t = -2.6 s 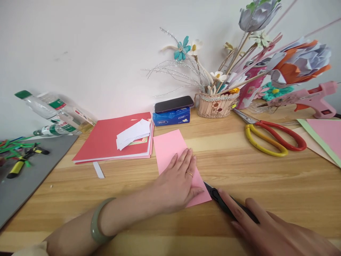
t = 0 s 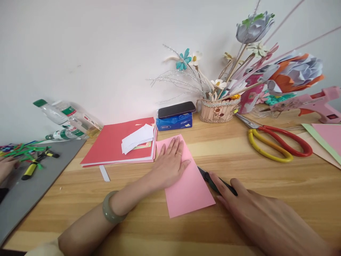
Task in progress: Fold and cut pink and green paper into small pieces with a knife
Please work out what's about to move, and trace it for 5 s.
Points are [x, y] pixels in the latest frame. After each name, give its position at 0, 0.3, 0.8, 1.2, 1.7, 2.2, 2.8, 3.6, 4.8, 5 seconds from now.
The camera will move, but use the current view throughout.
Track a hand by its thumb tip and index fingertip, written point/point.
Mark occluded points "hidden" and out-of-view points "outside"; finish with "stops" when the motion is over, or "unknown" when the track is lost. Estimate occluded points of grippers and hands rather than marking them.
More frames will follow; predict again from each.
dark green utility knife: [223, 186] [221, 183] [217, 178] [214, 173] [210, 167] [207, 163] [206, 161] [210, 170] [208, 165] [207, 164]
pink paper sheet: hidden hidden [185, 177] [186, 177] [185, 177] [185, 176] [182, 178] [179, 181] hidden hidden
right hand: [251, 198]/[213, 177] [245, 195]/[210, 175] [238, 187]/[208, 168] [234, 187]/[203, 163] [222, 176]/[200, 158] [216, 171]/[198, 155] [213, 168]/[196, 153] [230, 180]/[202, 160] [221, 174]/[201, 158] [222, 172]/[200, 157]

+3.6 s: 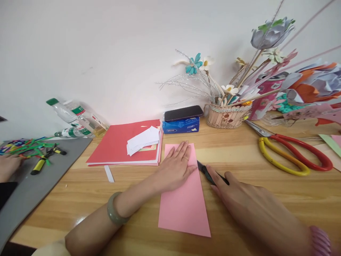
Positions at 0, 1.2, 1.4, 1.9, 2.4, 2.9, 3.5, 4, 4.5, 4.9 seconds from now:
dark green utility knife: [218, 178] [216, 174] [215, 173] [213, 168] [213, 166] [211, 162] [219, 148] [247, 152] stops
pink paper sheet: [184, 188] hidden hidden [185, 190] hidden hidden hidden [181, 188] [187, 184] [213, 159]
right hand: [240, 191]/[209, 168] [230, 184]/[208, 165] [230, 182]/[207, 163] [227, 177]/[206, 159] [224, 175]/[206, 157] [221, 168]/[206, 153] [217, 152]/[211, 140] [212, 181]/[205, 163] [222, 212]/[213, 217] [233, 177]/[212, 175]

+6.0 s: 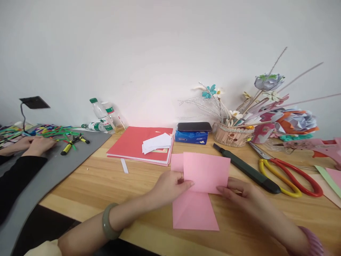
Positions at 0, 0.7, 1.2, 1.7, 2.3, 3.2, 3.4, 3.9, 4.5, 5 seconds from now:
pink paper sheet: [206, 174] [200, 193] [196, 173] [198, 175] [201, 180] stops
left hand: [192, 182]/[185, 191] [191, 163]/[190, 160] [184, 153]/[188, 157] [193, 162]/[194, 165] [193, 165]/[190, 164] [189, 163]/[187, 167] [188, 163]/[184, 169] stops
right hand: [216, 187]/[215, 196] [214, 188]/[203, 185] [208, 175]/[215, 190] [210, 167]/[209, 165] [212, 170]/[207, 172] [214, 169]/[212, 170] stops

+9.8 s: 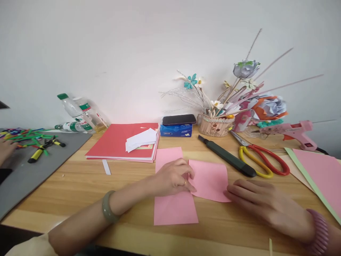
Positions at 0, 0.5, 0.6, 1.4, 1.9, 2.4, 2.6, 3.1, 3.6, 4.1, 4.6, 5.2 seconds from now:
pink paper sheet: [173, 199] [173, 199] [173, 199] [173, 199] [173, 199] [173, 199] [173, 199] [173, 197] [171, 178] [169, 167] stops
left hand: [196, 189]/[197, 195] [186, 189]/[200, 198] [186, 188]/[198, 198] [199, 197]/[207, 189] [199, 199]/[209, 189] [198, 196]/[207, 188] [198, 196]/[208, 189] [199, 198]/[194, 161] [189, 168]/[192, 151] [208, 179]/[212, 171] [217, 189]/[223, 173] [219, 194]/[219, 164]
right hand: [240, 201]/[223, 198] [235, 200]/[221, 198] [232, 199]/[224, 199] [226, 196]/[212, 183] [227, 189]/[213, 170] [211, 196]/[215, 168] [203, 197]/[206, 166] [204, 195]/[209, 164] [224, 215]/[232, 181] [220, 232]/[219, 203] [226, 227]/[216, 201] [248, 224]/[224, 196]

